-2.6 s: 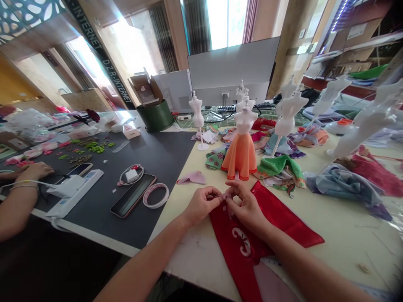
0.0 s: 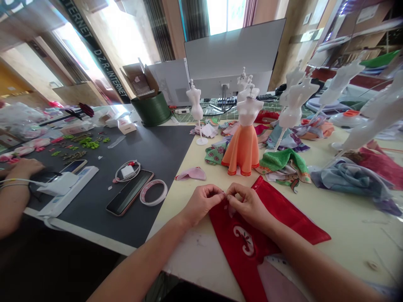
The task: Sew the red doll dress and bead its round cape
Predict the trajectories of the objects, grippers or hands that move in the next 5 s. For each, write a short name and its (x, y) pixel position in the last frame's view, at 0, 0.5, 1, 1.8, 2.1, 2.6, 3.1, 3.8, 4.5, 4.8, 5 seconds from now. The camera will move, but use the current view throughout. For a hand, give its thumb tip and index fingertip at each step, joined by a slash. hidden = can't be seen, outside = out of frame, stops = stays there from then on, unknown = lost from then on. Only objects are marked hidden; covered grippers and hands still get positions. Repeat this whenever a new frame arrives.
left hand: (227, 194)/(224, 198) (224, 196)/(225, 198) (225, 196)/(224, 199) (226, 194)/(223, 197) (226, 195)/(224, 197) (225, 193)/(227, 195) (225, 194)/(225, 198) (215, 193)/(217, 183) (160, 200)/(161, 199) (161, 197)/(163, 197) (167, 195)/(168, 190)
right hand: (229, 198)/(229, 202) (230, 197)/(232, 203) (227, 197)/(229, 203) (227, 195)/(228, 202) (230, 196)/(228, 199) (226, 193)/(226, 185) (225, 198)/(224, 186) (227, 199)/(217, 195) (232, 193)/(225, 187) stops

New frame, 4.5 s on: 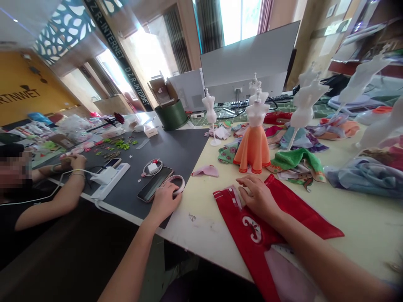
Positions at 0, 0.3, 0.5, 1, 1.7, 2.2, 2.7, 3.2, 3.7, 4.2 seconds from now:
left hand: (179, 191)/(179, 190) (180, 189)/(181, 189) (185, 187)/(185, 183) (228, 192)/(224, 193) (230, 188)/(224, 176) (231, 188)/(229, 184) (231, 189)/(234, 187) (230, 189)/(233, 191) stops
right hand: (242, 187)/(236, 182) (243, 186)/(236, 182) (242, 186)/(235, 184) (242, 185)/(236, 184) (237, 188)/(237, 189) (236, 186)/(236, 189) (236, 188)/(237, 191) stops

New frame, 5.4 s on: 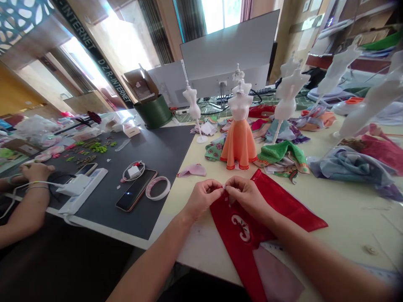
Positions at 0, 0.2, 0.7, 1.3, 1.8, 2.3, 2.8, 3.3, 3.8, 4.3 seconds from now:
left hand: (225, 189)/(222, 192) (223, 190)/(221, 192) (225, 191)/(223, 194) (223, 188)/(223, 191) (228, 184)/(227, 185) (235, 190)/(235, 190) (234, 192)/(235, 192) stops
right hand: (227, 189)/(227, 192) (227, 189)/(226, 193) (225, 189)/(228, 193) (230, 185)/(230, 185) (232, 186)/(227, 188) (244, 190)/(241, 189) (241, 192)/(238, 194) (241, 191)/(240, 195) (243, 193)/(240, 196) (239, 193)/(241, 196)

